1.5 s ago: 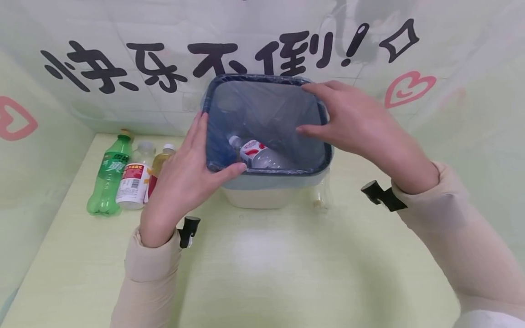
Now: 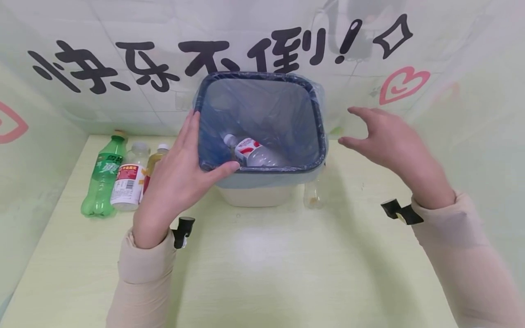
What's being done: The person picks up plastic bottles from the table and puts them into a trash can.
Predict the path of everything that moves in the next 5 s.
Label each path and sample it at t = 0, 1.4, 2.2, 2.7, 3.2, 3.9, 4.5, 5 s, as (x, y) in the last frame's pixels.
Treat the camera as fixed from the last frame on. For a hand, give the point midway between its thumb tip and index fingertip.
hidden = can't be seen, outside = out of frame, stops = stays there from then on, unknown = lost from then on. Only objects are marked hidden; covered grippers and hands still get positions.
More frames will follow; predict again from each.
clear cola bottle with red label and yellow cap: (313, 192) (313, 192) (313, 192) (319, 190) (320, 191) (337, 162) (347, 155) (359, 138)
right hand: (336, 124) (324, 156) (309, 159) (308, 165) (308, 163) (330, 152) (338, 143) (349, 127)

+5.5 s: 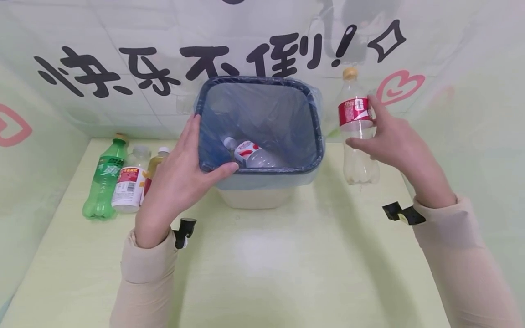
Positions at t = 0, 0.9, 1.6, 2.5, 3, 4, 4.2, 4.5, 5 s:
clear cola bottle with red label and yellow cap: (358, 129) (363, 90) (316, 57) (304, 57) (303, 58) (278, 138) stops
right hand: (348, 118) (359, 78) (311, 43) (302, 45) (299, 53) (298, 72) (298, 75) (301, 85) (306, 94)

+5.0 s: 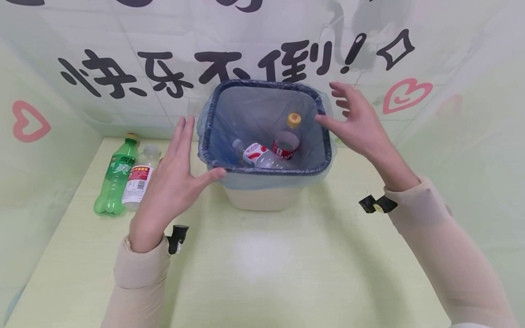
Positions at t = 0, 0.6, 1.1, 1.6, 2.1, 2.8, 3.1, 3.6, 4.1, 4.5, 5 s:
green Sprite bottle: (117, 176) (117, 176) (117, 176) (117, 176) (117, 176) (117, 176) (121, 169) (119, 168) (115, 164) (112, 166) (112, 158)
left hand: (202, 142) (166, 155) (143, 164) (113, 172) (99, 174) (107, 173) (101, 177) (100, 169) (95, 166) (91, 167) (87, 159)
right hand: (316, 100) (324, 117) (326, 123) (320, 133) (317, 136) stops

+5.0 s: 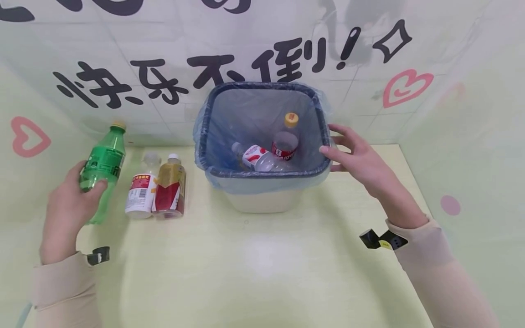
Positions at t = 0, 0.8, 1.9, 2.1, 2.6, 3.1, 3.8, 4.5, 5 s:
green Sprite bottle: (103, 171) (134, 157) (147, 96) (157, 89) (167, 70) (192, 61) (217, 92) (239, 164) (239, 164)
left hand: (87, 170) (113, 152) (128, 102) (138, 93) (148, 75) (181, 63) (212, 105) (214, 116) (189, 107)

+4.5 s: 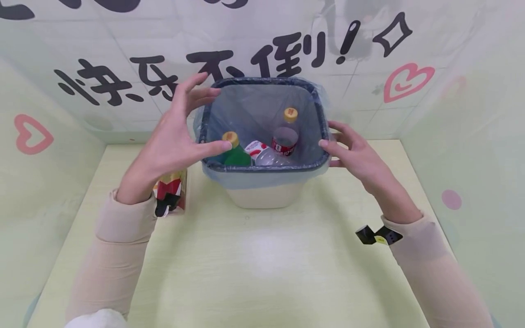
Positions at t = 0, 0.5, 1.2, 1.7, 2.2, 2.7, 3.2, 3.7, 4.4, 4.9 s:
left hand: (213, 111) (188, 103) (147, 126) (137, 138) (131, 155) (132, 166) (137, 175) (141, 176) (140, 172) (134, 166)

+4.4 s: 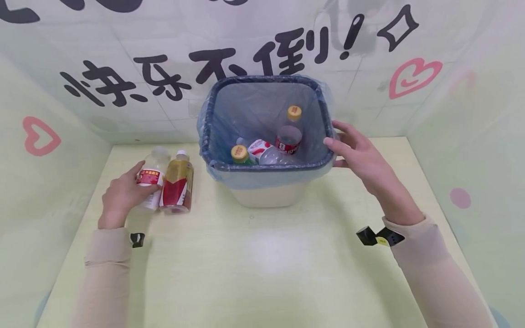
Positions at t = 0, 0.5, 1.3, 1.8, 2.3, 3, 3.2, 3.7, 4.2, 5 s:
clear bottle with white and red label: (151, 179) (145, 173) (150, 153) (152, 145) (162, 118) (187, 95) (199, 92) (217, 89) (247, 92) (252, 135)
left hand: (145, 172) (139, 166) (146, 147) (145, 137) (150, 115) (174, 87) (183, 86) (206, 80) (238, 86) (239, 81)

